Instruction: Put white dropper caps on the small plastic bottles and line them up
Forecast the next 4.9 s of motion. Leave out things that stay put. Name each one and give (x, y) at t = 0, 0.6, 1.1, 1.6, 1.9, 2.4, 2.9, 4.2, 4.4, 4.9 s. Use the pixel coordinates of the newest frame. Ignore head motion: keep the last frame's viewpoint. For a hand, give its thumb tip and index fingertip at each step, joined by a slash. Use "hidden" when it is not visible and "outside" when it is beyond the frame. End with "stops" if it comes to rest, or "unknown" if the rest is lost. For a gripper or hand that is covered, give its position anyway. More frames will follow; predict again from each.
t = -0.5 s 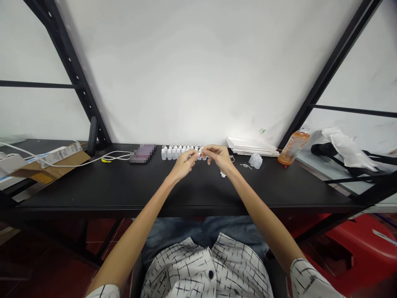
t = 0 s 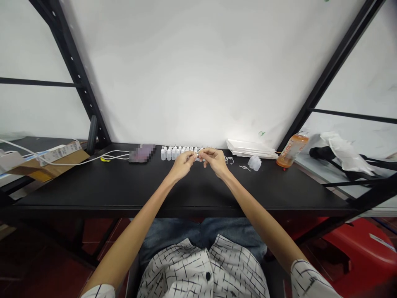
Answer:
small plastic bottle with white cap: (196, 156) (198, 156) (197, 155) (208, 147) (215, 150) (212, 154) stops
left hand: (198, 155)/(197, 160) (198, 154)/(198, 158) (198, 155)/(198, 160) (196, 155)/(198, 151) (189, 153)/(192, 152) (185, 152)/(187, 156) (186, 154)/(187, 157) (187, 161)/(187, 167) stops
right hand: (198, 153)/(200, 155) (200, 153)/(200, 152) (198, 154)/(199, 155) (214, 142)/(216, 143) (220, 143)/(219, 144) (214, 150)/(212, 151) (212, 149)/(210, 150) (251, 153)/(254, 153) (248, 156)/(252, 153) (251, 154)/(253, 154)

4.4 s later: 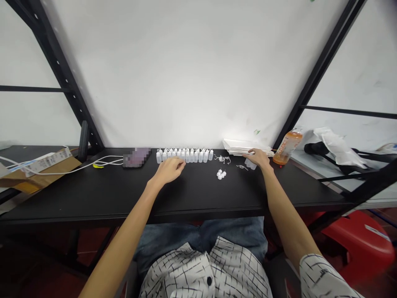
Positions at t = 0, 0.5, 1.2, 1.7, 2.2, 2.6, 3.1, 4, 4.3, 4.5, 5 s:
small translucent plastic bottle: hidden hidden hidden (249, 160) (229, 152) (205, 155) (197, 156) (197, 159) (198, 159) stops
left hand: (184, 163)/(183, 169) (184, 163)/(183, 170) (184, 164)/(183, 170) (184, 164)/(183, 170) (191, 164)/(191, 169) (210, 155)/(208, 158) (197, 159)/(196, 158) (200, 160)/(198, 158) (201, 161)/(200, 160) stops
right hand: (244, 155)/(248, 152) (248, 153)/(250, 153) (249, 155)/(249, 154) (249, 153)/(247, 152) (231, 147)/(231, 146) (208, 151)/(208, 150) (222, 159)/(221, 159) (227, 159)/(222, 158) stops

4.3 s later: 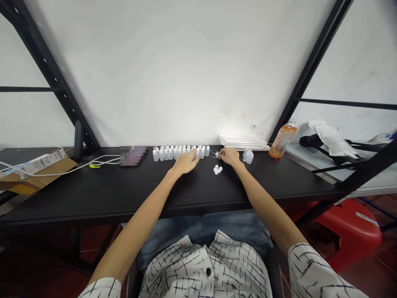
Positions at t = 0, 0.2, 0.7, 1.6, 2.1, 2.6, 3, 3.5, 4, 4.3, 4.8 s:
small translucent plastic bottle: (195, 155) (196, 155) (197, 156) (202, 161) (203, 161) (202, 159) stops
small white dropper tip: hidden hidden (220, 155) (216, 147) (207, 155) (206, 156) (206, 156) (205, 155) (204, 158) stops
left hand: (198, 157)/(196, 156) (199, 158)/(197, 157) (199, 159)/(198, 157) (205, 165)/(203, 163) (207, 167)/(205, 165) (206, 162)/(196, 167) (206, 160)/(196, 166) (205, 154)/(202, 156) (200, 150)/(197, 162) stops
right hand: (222, 155)/(219, 156) (223, 156)/(219, 156) (225, 156)/(221, 156) (215, 149)/(215, 147) (207, 158)/(206, 157) (206, 157)/(205, 157) (205, 155)/(205, 158) (206, 153)/(206, 156) (203, 160)/(202, 159) stops

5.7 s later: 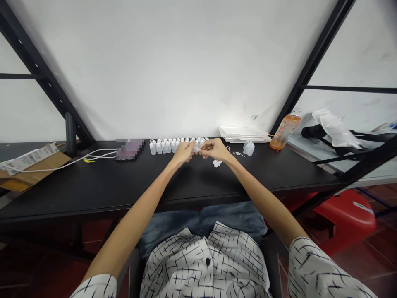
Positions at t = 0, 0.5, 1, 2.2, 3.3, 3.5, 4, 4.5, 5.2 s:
left hand: (196, 140)/(194, 152) (203, 146)/(201, 148) (205, 146)/(201, 150) (201, 141)/(198, 154) (190, 138)/(191, 151) (189, 138)/(190, 152) (187, 138)/(185, 150) (191, 138)/(186, 150) (189, 143)/(188, 154)
right hand: (198, 153)/(200, 152) (201, 149)/(203, 151) (200, 152)/(203, 153) (199, 152)/(204, 153) (198, 145)/(198, 141) (198, 149)/(194, 145) (196, 151)/(193, 147) (196, 153)/(193, 151) (196, 154)/(195, 151)

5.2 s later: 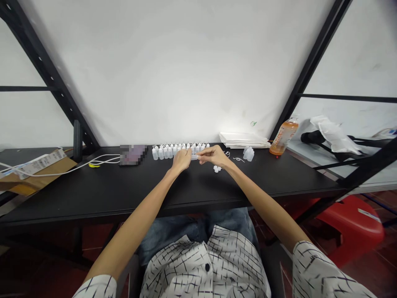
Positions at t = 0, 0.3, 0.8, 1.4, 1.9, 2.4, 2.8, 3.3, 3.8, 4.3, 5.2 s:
small translucent plastic bottle: (194, 157) (194, 157) (198, 153) (191, 154) (192, 154) (192, 152) (180, 144) (187, 150) (197, 151) (198, 156) (198, 157)
white dropper cap: hidden hidden hidden (217, 165) (216, 160) (210, 162) (209, 162) (207, 153) (206, 149) (202, 156) (201, 155)
left hand: (191, 149)/(189, 159) (191, 148)/(189, 159) (204, 152)/(197, 161) (196, 155)/(197, 154) (198, 156)/(199, 153) (195, 146)/(198, 147) (183, 135)/(183, 143) (192, 145)/(191, 146) (200, 158)/(201, 146) (201, 162)/(205, 150) (200, 159)/(202, 159)
right hand: (197, 159)/(196, 156) (197, 160)/(197, 157) (201, 151)/(199, 149) (218, 160)/(216, 162) (217, 155)/(214, 157) (209, 161)/(210, 162) (209, 163)/(210, 163) (207, 155)/(208, 156) (204, 150)/(204, 148) (202, 158)/(200, 156) (200, 156)/(200, 156)

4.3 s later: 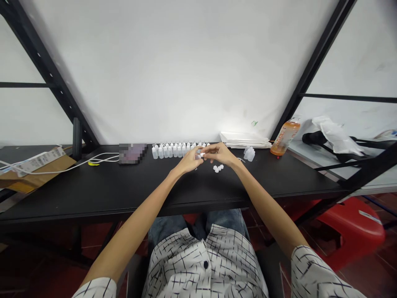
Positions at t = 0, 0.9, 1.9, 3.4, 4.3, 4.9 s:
left hand: (202, 161)/(206, 149) (201, 158)/(202, 159) (200, 161)/(202, 160) (199, 161)/(201, 162) (203, 159)/(200, 161) (204, 157)/(201, 158)
right hand: (203, 157)/(201, 155) (201, 155)/(200, 155) (198, 154)/(206, 161) (197, 155)/(205, 162) (200, 156)/(203, 158) (201, 149)/(208, 157)

